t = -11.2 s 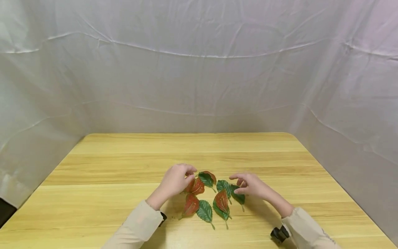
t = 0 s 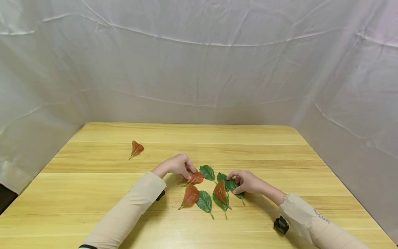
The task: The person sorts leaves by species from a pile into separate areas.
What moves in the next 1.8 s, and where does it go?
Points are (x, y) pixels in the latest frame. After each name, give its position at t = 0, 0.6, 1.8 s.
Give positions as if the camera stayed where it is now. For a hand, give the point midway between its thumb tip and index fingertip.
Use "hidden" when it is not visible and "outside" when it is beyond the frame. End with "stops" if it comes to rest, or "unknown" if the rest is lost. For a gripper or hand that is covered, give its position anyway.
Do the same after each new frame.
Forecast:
green leaf: (236, 189) (238, 187) (240, 181)
right hand: (231, 186) (233, 185) (238, 180)

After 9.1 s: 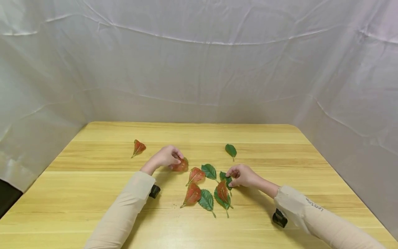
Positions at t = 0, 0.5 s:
red leaf: (180, 165) (172, 159)
left hand: (182, 161) (172, 154)

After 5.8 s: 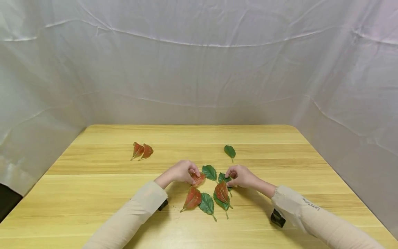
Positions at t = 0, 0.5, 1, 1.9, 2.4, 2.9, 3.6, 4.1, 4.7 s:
green leaf: (225, 179) (226, 180) (228, 177) (240, 156) (242, 149) stops
right hand: (228, 182) (229, 182) (231, 177) (242, 156) (245, 151) (244, 151) (245, 150) (242, 154) (235, 162)

